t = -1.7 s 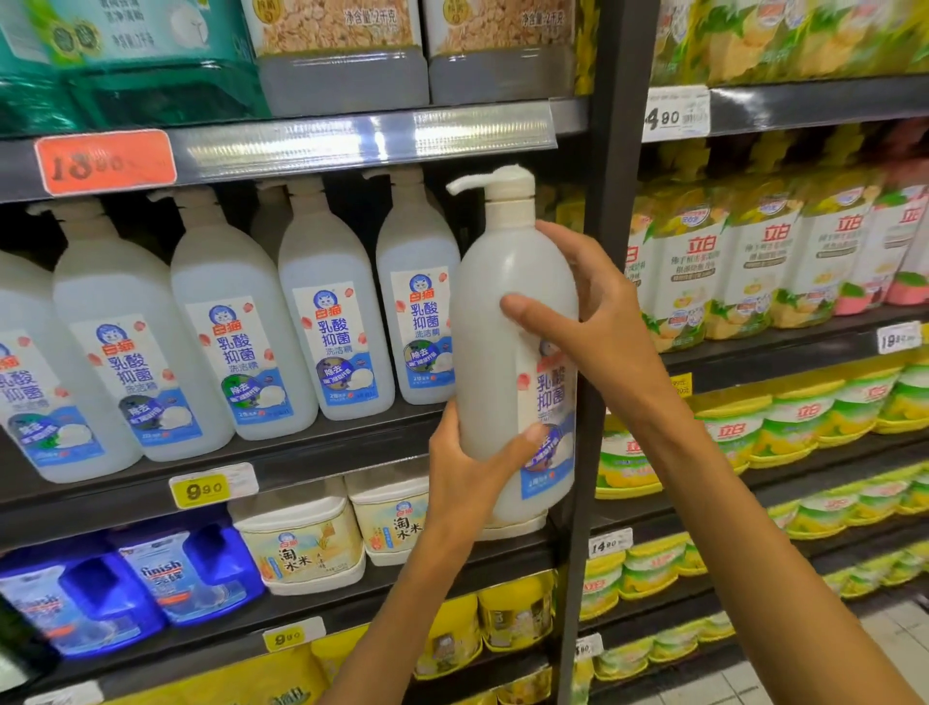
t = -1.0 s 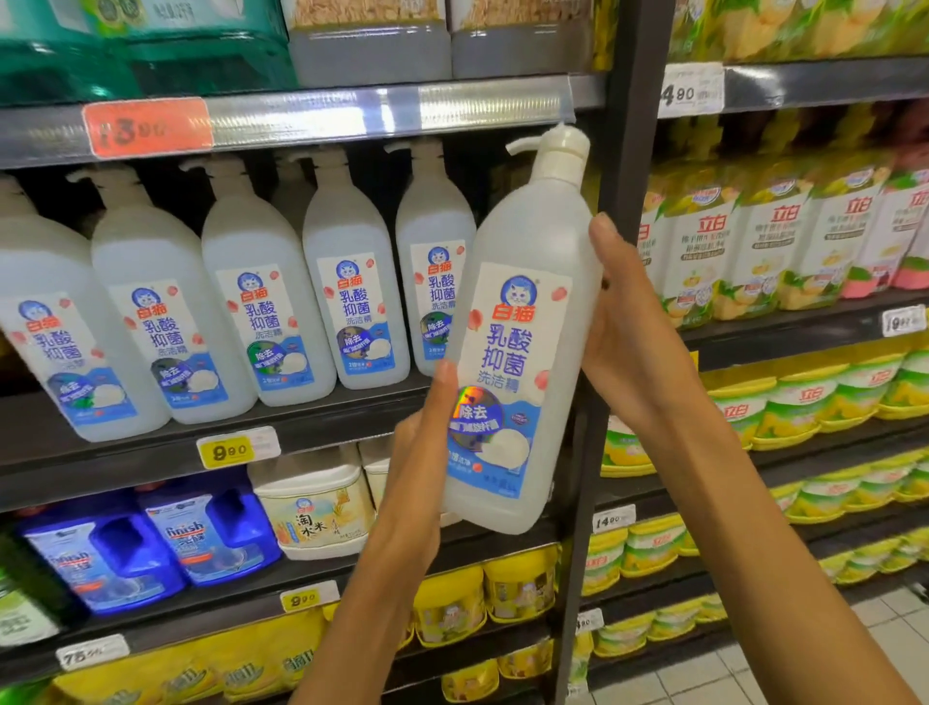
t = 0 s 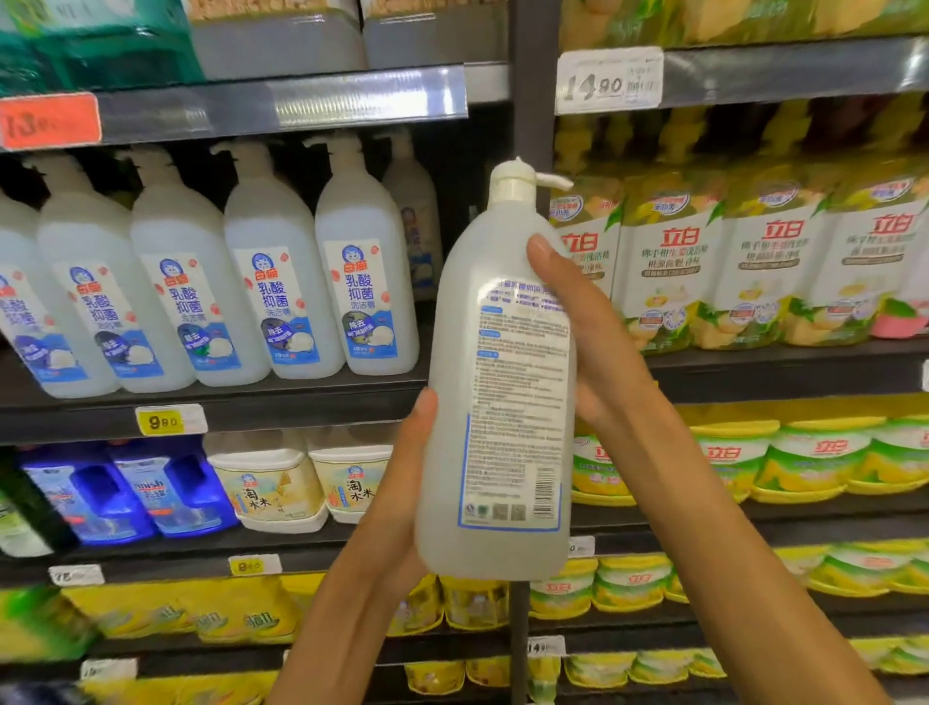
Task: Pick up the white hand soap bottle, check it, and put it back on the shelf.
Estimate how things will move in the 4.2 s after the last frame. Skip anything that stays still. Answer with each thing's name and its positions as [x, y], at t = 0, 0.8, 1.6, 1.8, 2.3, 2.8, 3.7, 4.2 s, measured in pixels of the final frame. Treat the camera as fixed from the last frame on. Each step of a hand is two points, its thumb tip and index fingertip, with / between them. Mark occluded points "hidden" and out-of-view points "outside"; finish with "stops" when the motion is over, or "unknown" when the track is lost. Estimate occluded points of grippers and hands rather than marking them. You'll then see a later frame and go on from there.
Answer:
white pump soap bottle: [502, 385] [451, 375] [440, 415] [448, 386] [439, 297] [438, 304] [445, 272] [443, 266]
left hand: [439, 391]/[500, 389] [462, 453]/[492, 466] [334, 405]/[456, 395] [389, 427]/[457, 411] [435, 402]/[425, 361] [436, 366]/[429, 349] [458, 339]/[422, 319] [453, 363]/[411, 329]
right hand: [519, 250]/[487, 260] [514, 250]/[443, 262] [452, 286]/[433, 309] [459, 254]/[441, 275] [436, 236]/[460, 151] [409, 237]/[447, 181] [430, 223]/[457, 168] [430, 219]/[464, 169]

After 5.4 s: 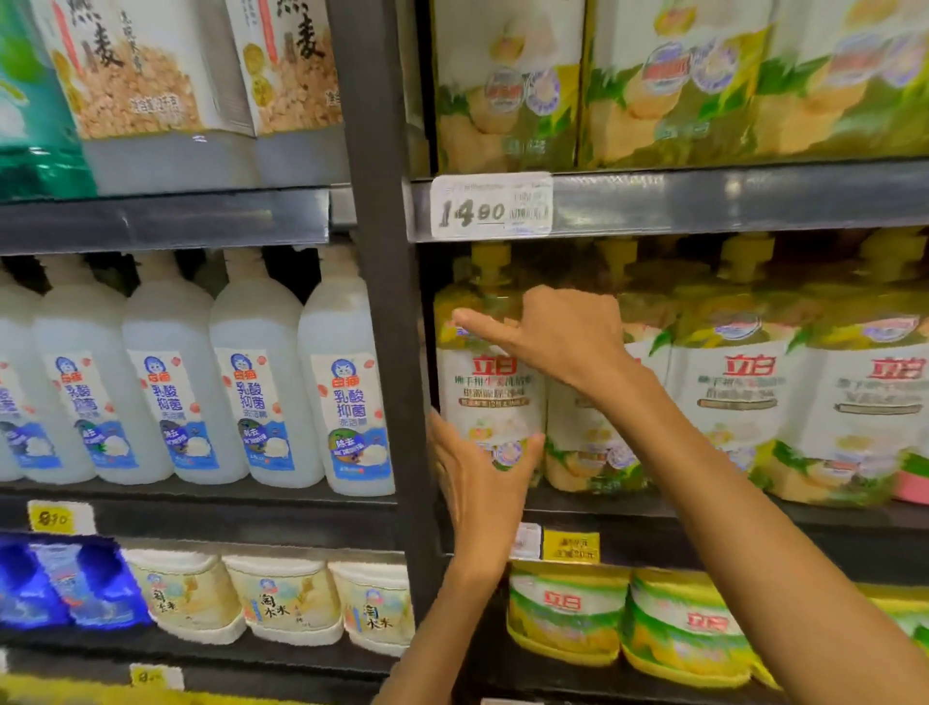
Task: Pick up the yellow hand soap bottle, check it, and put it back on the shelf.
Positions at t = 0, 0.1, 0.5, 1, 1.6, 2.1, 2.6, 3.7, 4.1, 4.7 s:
yellow pump soap bottle: [489, 378] [491, 379] [497, 390] [498, 395] [498, 399] [519, 437] [535, 523] [579, 576] [596, 607] [602, 534]
left hand: [543, 433]/[428, 398] [529, 428]/[439, 402] [537, 464]/[434, 437] [524, 498]/[447, 450] [535, 506]/[461, 456] [572, 554]/[452, 474] [536, 640]/[515, 565] [545, 645]/[587, 601] [514, 650]/[573, 602] [563, 634]/[557, 552]
right hand: [458, 307]/[535, 336] [456, 322]/[536, 341] [464, 335]/[537, 329] [461, 345]/[532, 320] [445, 310]/[527, 316] [479, 269]/[542, 323] [536, 357]/[519, 370] [589, 373]/[547, 394] [576, 432]/[565, 446] [669, 472]/[584, 394]

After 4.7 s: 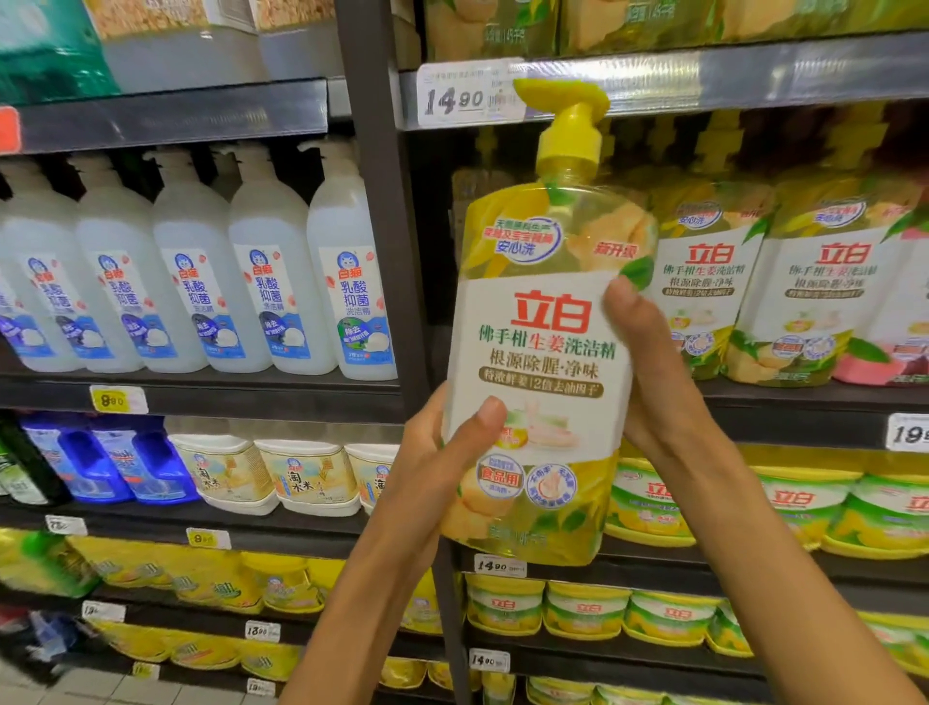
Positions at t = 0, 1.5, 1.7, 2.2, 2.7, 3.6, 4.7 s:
yellow pump soap bottle: [544, 356] [549, 315] [546, 339] [550, 332] [536, 345] [544, 370] [500, 313]
left hand: [504, 411]/[513, 378] [545, 433]/[516, 355] [532, 459]/[517, 381] [524, 451]/[482, 359] [524, 471]/[494, 367] [479, 390]/[513, 369] [491, 360]/[468, 330]
right hand: [583, 287]/[549, 269] [593, 227]/[600, 196] [564, 291]/[559, 258] [544, 410]/[545, 299] [559, 371]/[546, 285] [610, 239]/[530, 252] [488, 235]/[516, 219]

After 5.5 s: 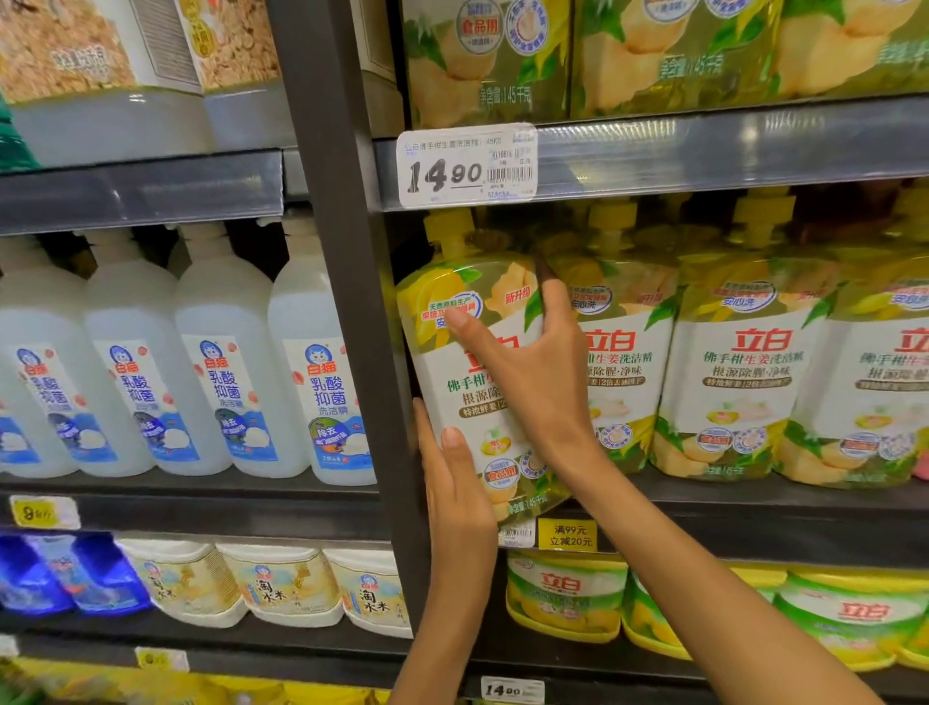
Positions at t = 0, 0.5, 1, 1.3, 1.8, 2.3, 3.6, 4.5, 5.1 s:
yellow pump soap bottle: [486, 378] [480, 369] [468, 361] stops
yellow pump soap bottle: [617, 356] [617, 356] [617, 356] [617, 356] [617, 356] [684, 370] outside outside hidden
left hand: [462, 431]/[432, 385] [450, 416]/[413, 384] [466, 401]/[420, 371] [470, 395]/[418, 375] [573, 411]/[517, 340] [623, 419]/[546, 366] [712, 536]/[669, 472] [626, 530]/[735, 576] [704, 551]/[715, 507]
right hand: [448, 305]/[506, 306] [457, 325]/[524, 293] [455, 330]/[528, 317] [456, 329]/[527, 332] [597, 282]/[670, 317] [579, 321]/[684, 304] [749, 397]/[675, 377] [847, 357]/[717, 361] [795, 386]/[707, 334]

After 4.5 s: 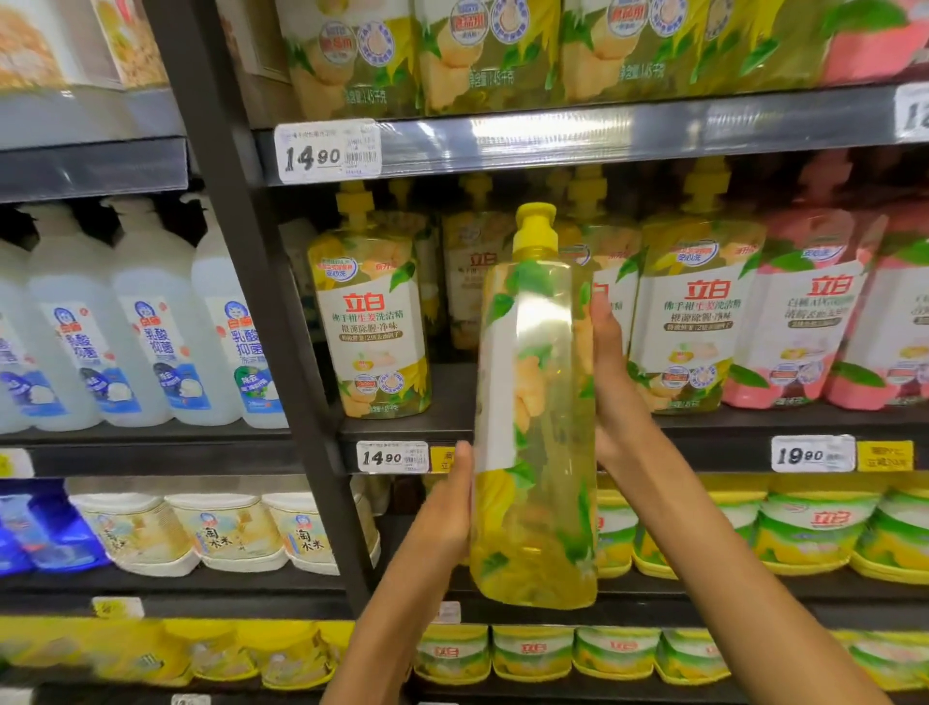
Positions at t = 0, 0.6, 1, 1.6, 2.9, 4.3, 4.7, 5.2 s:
yellow pump soap bottle: [534, 422] [518, 416] [516, 424] [531, 418] [477, 385] [469, 325] [468, 319] [468, 316]
left hand: [464, 429]/[526, 450] [472, 413]/[499, 394] [490, 421]/[493, 385] [468, 428]/[491, 421] [492, 413]/[473, 387] [469, 363]/[448, 330] [468, 368]/[423, 333] [476, 370]/[418, 322]
right hand: [588, 286]/[519, 297] [533, 300]/[523, 281] [527, 323]/[527, 301] [581, 325]/[521, 314] [484, 333]/[500, 277] [478, 272]/[509, 254] [485, 278]/[530, 224] [480, 283]/[519, 228]

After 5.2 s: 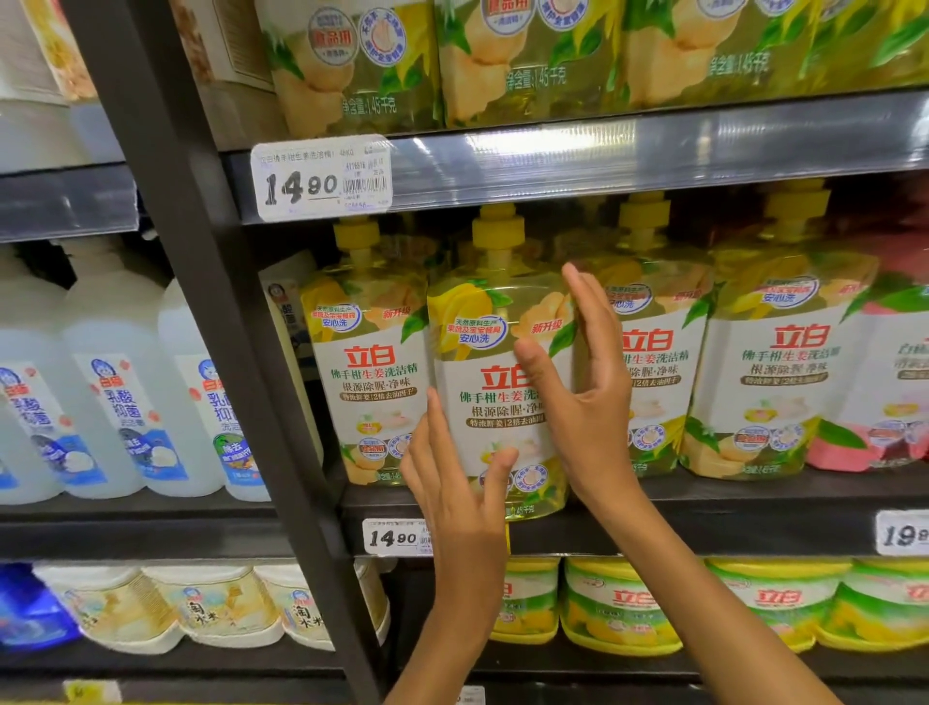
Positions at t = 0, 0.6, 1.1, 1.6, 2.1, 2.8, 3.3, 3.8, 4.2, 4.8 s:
yellow pump soap bottle: [504, 381] [503, 370] [498, 360] stops
yellow pump soap bottle: [646, 352] [646, 352] [646, 352] [646, 352] [695, 359] [692, 354] [709, 381] [734, 397] [784, 465] [801, 560]
left hand: [511, 442]/[439, 386] [509, 439]/[432, 379] [499, 426]/[431, 372] [633, 428]/[579, 354] [667, 412]/[561, 378] [608, 410]/[564, 384] [633, 410]/[584, 391] [662, 439]/[623, 417] [693, 471]/[624, 466] [701, 549]/[713, 518]
right hand: [517, 338]/[567, 269] [517, 390]/[554, 282] [507, 374]/[550, 287] [619, 306]/[713, 325] [642, 348]/[705, 276] [651, 330]/[689, 241] [649, 282]/[682, 241] [676, 319]/[713, 250] [732, 294]/[723, 279] [733, 381]/[668, 373]

